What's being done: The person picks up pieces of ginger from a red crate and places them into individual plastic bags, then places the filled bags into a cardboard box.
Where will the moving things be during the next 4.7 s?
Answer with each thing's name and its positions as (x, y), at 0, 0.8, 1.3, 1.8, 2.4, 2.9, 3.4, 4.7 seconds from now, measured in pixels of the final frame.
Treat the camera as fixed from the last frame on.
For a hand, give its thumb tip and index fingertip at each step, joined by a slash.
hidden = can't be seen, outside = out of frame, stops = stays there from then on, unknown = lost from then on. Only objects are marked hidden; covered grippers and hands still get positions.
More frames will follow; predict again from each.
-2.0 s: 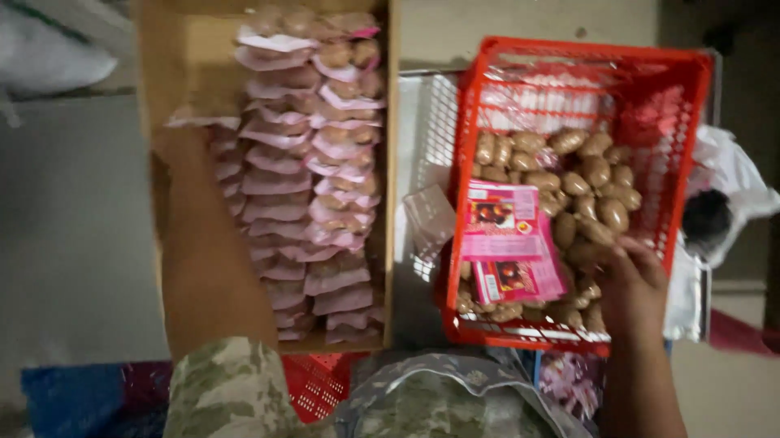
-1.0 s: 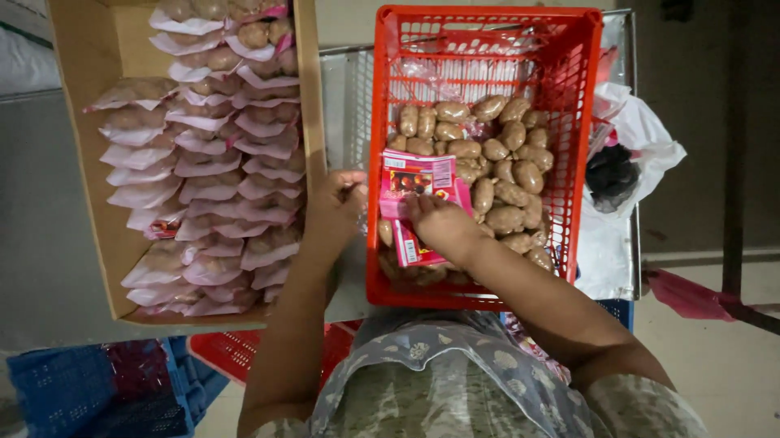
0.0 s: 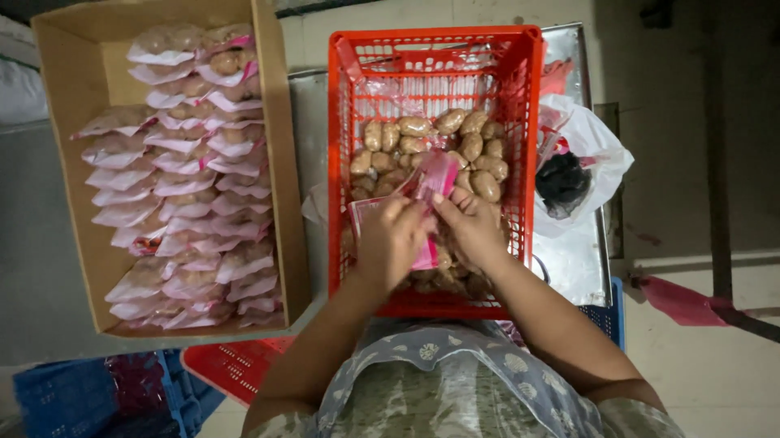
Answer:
pink and white printed plastic bag: (433, 180) (453, 186) (521, 168) (441, 235) (459, 204) (465, 195) (507, 218) (489, 168)
white-backed plastic bag with pink strip: hidden (422, 248) (395, 227) stops
handful of ginger pieces: (397, 133) (397, 133) (397, 133) (397, 133) (397, 133) (397, 133) (416, 124) (468, 155)
left hand: (430, 218)/(424, 208) (429, 201)/(424, 205) (364, 233)/(353, 223) (451, 241)/(438, 225) (474, 231)/(458, 201) (453, 188)/(458, 164) (423, 141)/(406, 123) (458, 186)/(454, 135)
right hand: (434, 195)/(428, 196) (472, 181)/(469, 192) (535, 164)/(545, 175) (442, 224)/(453, 231) (470, 210)/(463, 195) (487, 205)/(485, 204) (554, 207)/(547, 195) (499, 150)/(498, 137)

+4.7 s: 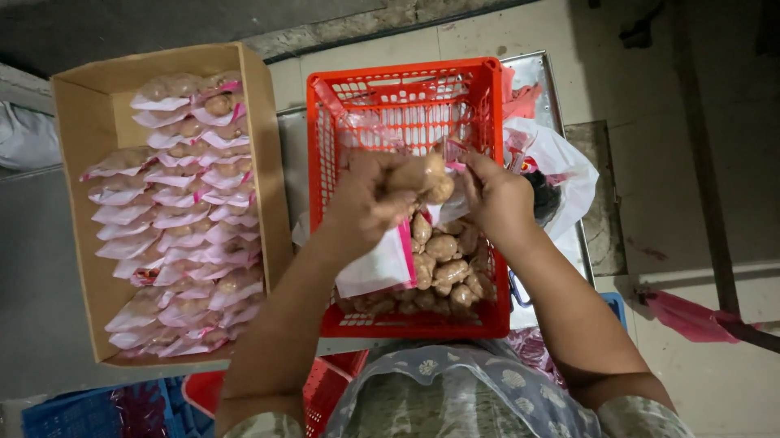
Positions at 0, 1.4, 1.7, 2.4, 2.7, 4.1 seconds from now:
pink and white printed plastic bag: (453, 189) (443, 224) (432, 224) (443, 212) (447, 216) (452, 213)
handful of ginger pieces: (420, 178) (432, 224) (430, 217) (441, 206) (447, 208) (458, 204)
left hand: (412, 206)/(407, 160) (429, 238)/(444, 197) (435, 233)/(440, 206) (427, 239)/(431, 199) (429, 237)/(429, 217) (417, 229)/(421, 227)
right hand: (462, 171)/(461, 160) (442, 177)/(440, 180) (437, 188)/(432, 185) (500, 170)/(501, 139) (447, 217)/(448, 193) (453, 217)/(448, 218)

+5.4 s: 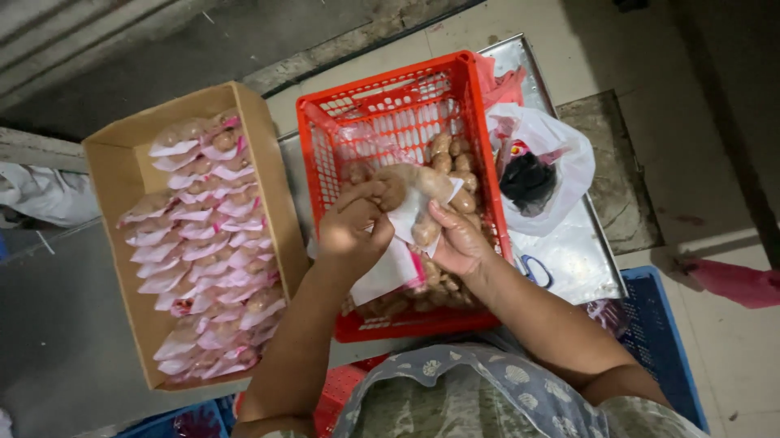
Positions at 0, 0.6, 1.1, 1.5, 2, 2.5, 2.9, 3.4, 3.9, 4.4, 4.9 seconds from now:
pink and white printed plastic bag: (423, 203) (384, 218) (365, 229) (381, 222) (375, 219) (362, 229) (347, 243) (353, 240) (346, 248) stops
handful of ginger pieces: (423, 192) (380, 208) (360, 219) (377, 212) (372, 209) (359, 219) (348, 238) (353, 238) (348, 245) stops
left hand: (379, 211)/(378, 217) (355, 233)/(338, 214) (338, 245)/(320, 222) (334, 248)/(321, 232) (320, 241)/(318, 230) (332, 231)/(324, 219) (322, 236)/(320, 231) (315, 224)/(310, 201) (313, 248)/(327, 209) (321, 242)/(321, 217) (315, 214)/(319, 207)
right hand: (427, 201)/(414, 199) (375, 226)/(380, 221) (357, 258)/(361, 235) (384, 238)/(384, 214) (379, 244)/(380, 211) (346, 259)/(350, 219) (351, 252)/(336, 215) (366, 235)/(347, 215) (364, 226)/(343, 221) (340, 253)/(341, 226) (339, 247)/(345, 229)

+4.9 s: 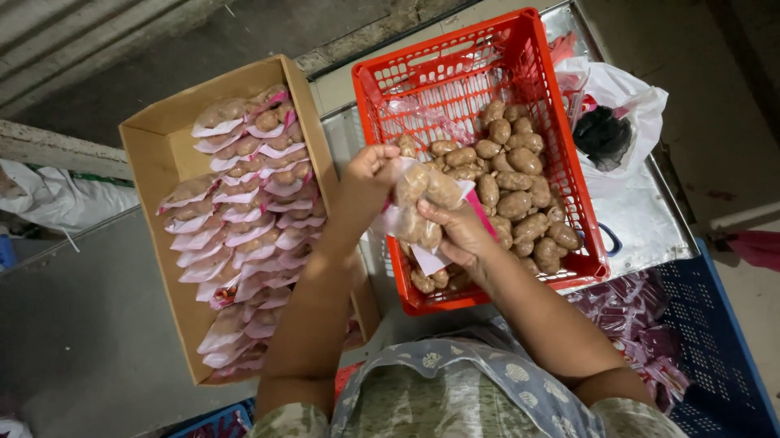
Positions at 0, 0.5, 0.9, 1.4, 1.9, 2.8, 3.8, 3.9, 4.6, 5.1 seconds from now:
pink and white printed plastic bag: (422, 202) (407, 201) (416, 201) (430, 198) (438, 201) (451, 203) (445, 182) (446, 183) (435, 202) (416, 201)
handful of ginger pieces: (424, 201) (407, 200) (416, 201) (431, 199) (439, 202) (452, 205) (448, 181) (447, 182) (434, 215) (417, 213)
left hand: (400, 165)/(402, 158) (393, 165)/(397, 182) (425, 171)/(415, 180) (450, 166)/(432, 164) (455, 171)/(442, 170) (438, 193)/(438, 188) (436, 156)/(439, 161) (429, 158)/(431, 157) (440, 181)/(437, 185) (402, 200)/(390, 176)
right hand: (417, 204)/(417, 189) (416, 210)/(411, 185) (426, 206)/(424, 195) (440, 207)/(430, 186) (435, 189)/(435, 179) (477, 163)/(454, 159) (430, 195)/(439, 168) (425, 194)/(437, 170) (451, 197)/(436, 175) (426, 179)/(426, 187)

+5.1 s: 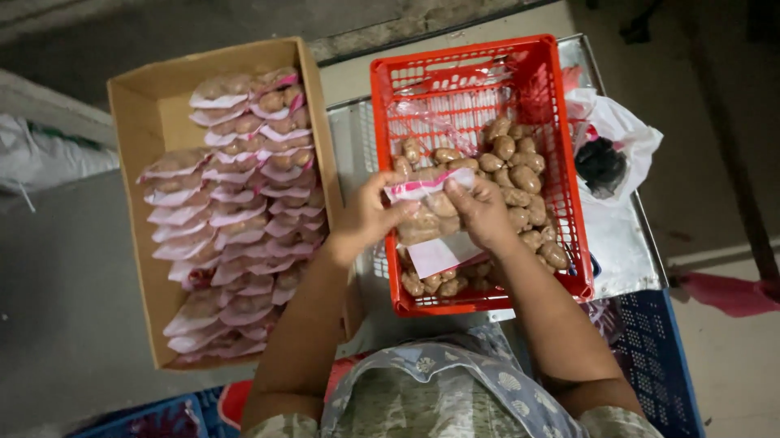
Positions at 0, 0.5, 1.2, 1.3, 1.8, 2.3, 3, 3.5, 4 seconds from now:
pink and white printed plastic bag: (429, 204) (419, 194) (428, 201) (426, 207) (427, 205) (419, 213) (247, 195) (144, 185) (177, 154)
handful of ginger pieces: (429, 217) (419, 201) (433, 204) (430, 207) (431, 208) (422, 212) (256, 197) (160, 187) (179, 146)
left hand: (417, 202)/(406, 176) (388, 186)/(378, 192) (396, 181)/(392, 171) (405, 190)/(403, 177) (403, 183)/(381, 177) (401, 194)/(402, 192) (227, 280)/(229, 277) (105, 179)/(119, 182) (178, 180)/(179, 172)
right hand: (443, 184)/(440, 192) (498, 161)/(459, 154) (440, 193)/(440, 182) (434, 198)/(437, 184) (431, 197)/(435, 183) (401, 223)/(413, 201) (486, 208)/(487, 189) (546, 208)/(549, 201) (545, 209)/(547, 204)

